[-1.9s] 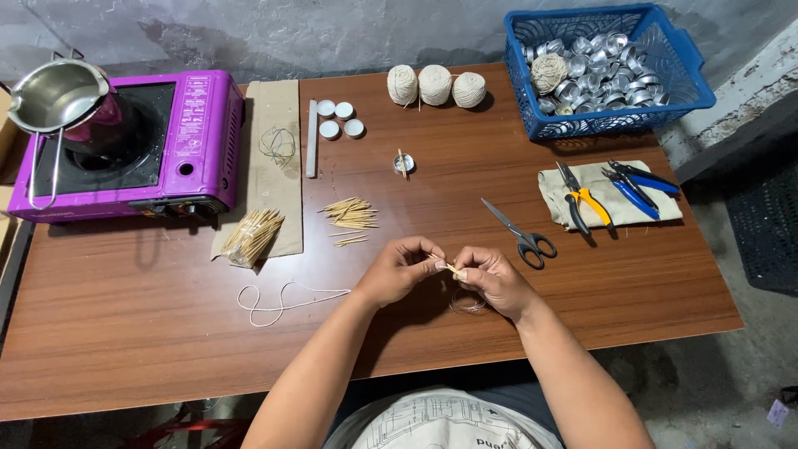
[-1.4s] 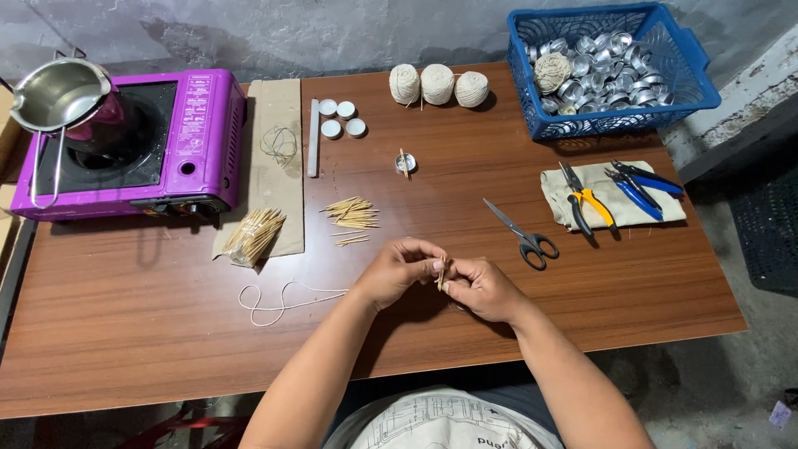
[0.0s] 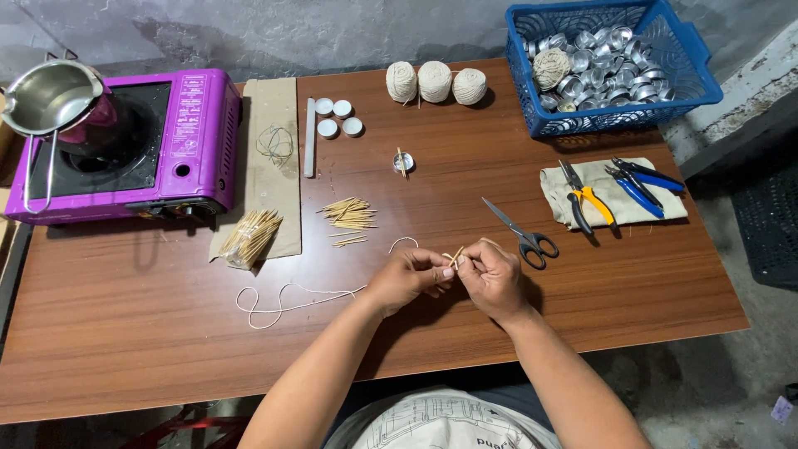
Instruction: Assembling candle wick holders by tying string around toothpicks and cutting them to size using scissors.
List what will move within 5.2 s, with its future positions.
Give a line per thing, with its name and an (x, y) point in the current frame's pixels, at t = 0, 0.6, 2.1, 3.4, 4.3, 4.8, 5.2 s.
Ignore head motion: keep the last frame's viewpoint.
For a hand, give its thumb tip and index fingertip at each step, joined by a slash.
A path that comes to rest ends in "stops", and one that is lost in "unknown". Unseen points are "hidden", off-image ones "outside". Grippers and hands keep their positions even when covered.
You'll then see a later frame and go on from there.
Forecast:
pair of wooden toothpicks: (455, 258) (451, 274) (456, 259) (457, 282) (449, 256) (451, 257) (456, 264)
thin tying thread: hidden (468, 300) hidden (482, 321) hidden hidden (466, 301)
left hand: (454, 273)/(454, 268) (431, 264)/(444, 266) (458, 277)/(458, 276) (450, 281)/(449, 279) (445, 268)/(442, 261) (449, 270)/(445, 264) (452, 274)/(449, 265)
right hand: (463, 254)/(462, 263) (452, 280)/(453, 286) (461, 257)/(461, 263) (461, 283)/(464, 289) (452, 262)/(457, 256) (458, 254)/(458, 255) (463, 259)/(463, 265)

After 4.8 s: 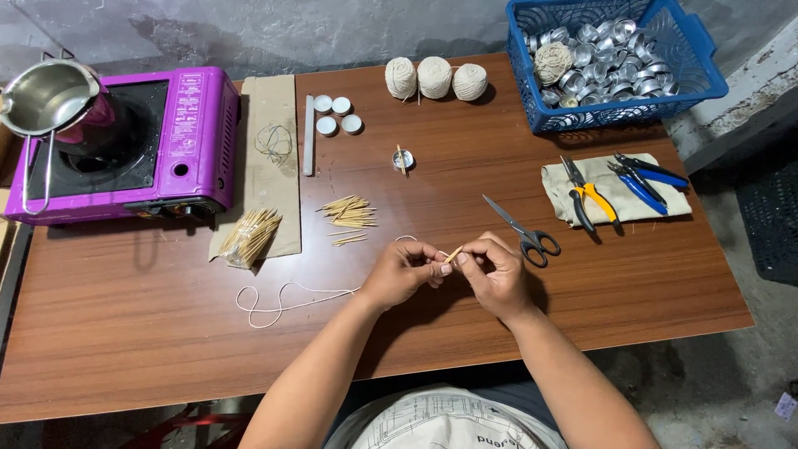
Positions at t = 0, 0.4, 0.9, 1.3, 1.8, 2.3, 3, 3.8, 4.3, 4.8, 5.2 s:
pair of wooden toothpicks: (451, 256) (457, 262) (451, 252) (447, 246) (446, 246) (443, 247) (444, 246) (432, 237) (435, 239) (437, 239) (441, 245)
black-handled scissors: (524, 234) (524, 234) (524, 234) (523, 233) (530, 232) (480, 304) (471, 299) (504, 268) (522, 243) stops
thin tying thread: hidden (467, 299) (476, 288) (474, 282) (474, 283) (476, 282) (482, 276) (471, 248) (471, 248) hidden hidden
left hand: (450, 269)/(446, 262) (453, 272)/(450, 263) (451, 264)/(449, 253) (448, 259)/(446, 250) (445, 258)/(443, 252) (441, 258)/(440, 258) (441, 256)/(443, 257) (434, 246)/(433, 243) (435, 254)/(429, 245) (438, 254)/(431, 246) (442, 259)/(437, 252)
right hand: (459, 252)/(458, 253) (463, 257)/(464, 263) (491, 229)/(478, 224) (534, 254)/(528, 229) (539, 255)/(537, 227) (488, 331)/(460, 321) (470, 320)/(455, 312) (493, 301)/(498, 271) (532, 267)/(528, 253) (448, 239)/(441, 224) (443, 246)/(442, 240)

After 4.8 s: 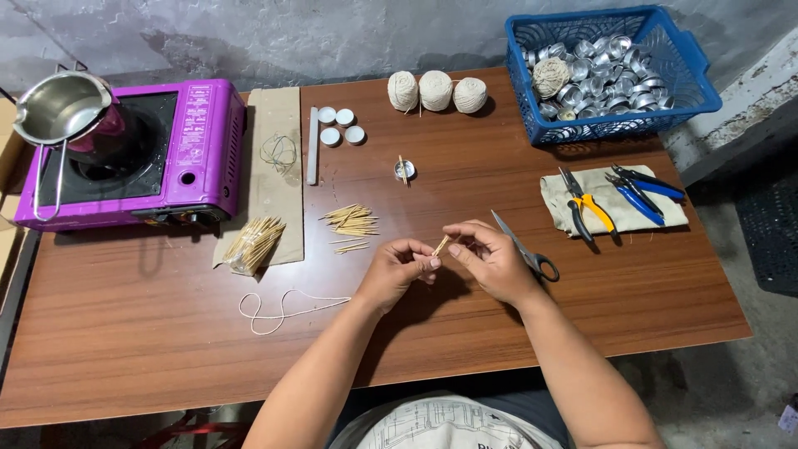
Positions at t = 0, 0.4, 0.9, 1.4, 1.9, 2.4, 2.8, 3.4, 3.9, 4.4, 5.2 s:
pair of wooden toothpicks: (440, 246) (443, 252) (446, 254) (445, 252) (447, 250) (449, 250) (448, 252) (444, 245) (454, 249) stops
left hand: (440, 261)/(434, 253) (445, 266)/(439, 259) (443, 265)/(438, 259) (443, 264)/(439, 258) (447, 264)/(437, 258) (453, 268)/(447, 262) (448, 262)/(447, 259) (443, 257)/(441, 252) (440, 259)/(442, 254) (440, 259)/(443, 258) (447, 264)/(450, 260)
right hand: (450, 246)/(444, 231) (446, 253)/(445, 247) (449, 254)/(449, 258) (451, 251)/(448, 250) (448, 257)/(443, 256) (450, 254)/(448, 259) (451, 254)/(451, 248) (457, 253)/(460, 240) (465, 251)/(459, 241) (460, 252)/(455, 248) (461, 251)/(459, 249)

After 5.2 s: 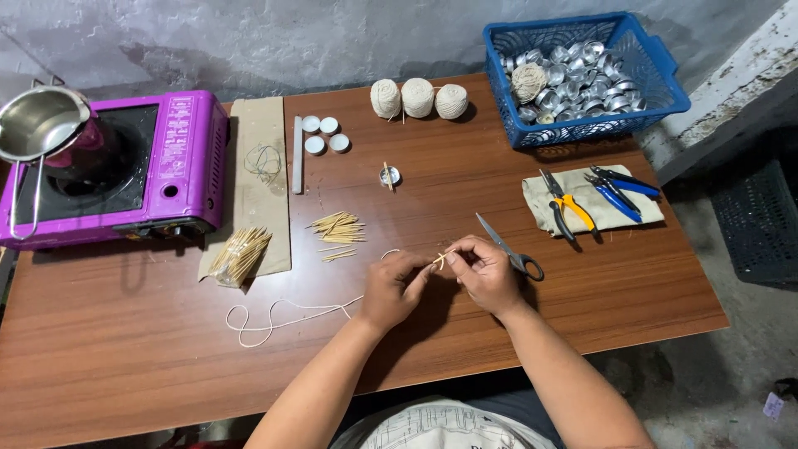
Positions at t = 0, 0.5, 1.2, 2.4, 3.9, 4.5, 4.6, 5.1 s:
pair of wooden toothpicks: (440, 258) (430, 245) (427, 247) (413, 235) (382, 220) (388, 213) (404, 188) (416, 175)
aluminium tealight cup: hidden hidden (592, 70) (426, 169) (412, 175) stops
left hand: (433, 268)/(436, 263) (425, 259)/(425, 258) (423, 259)/(424, 259) (417, 250)/(418, 249) (391, 227)/(394, 227) (393, 233)/(396, 222) (395, 237)/(393, 220) (403, 242)/(401, 230)
right hand: (447, 254)/(445, 253) (584, 81)/(581, 74) (595, 69)/(593, 61) (435, 178)/(427, 165) (407, 246)/(399, 236) (385, 242)/(383, 245) (409, 209)/(406, 213) (422, 190)/(421, 191)

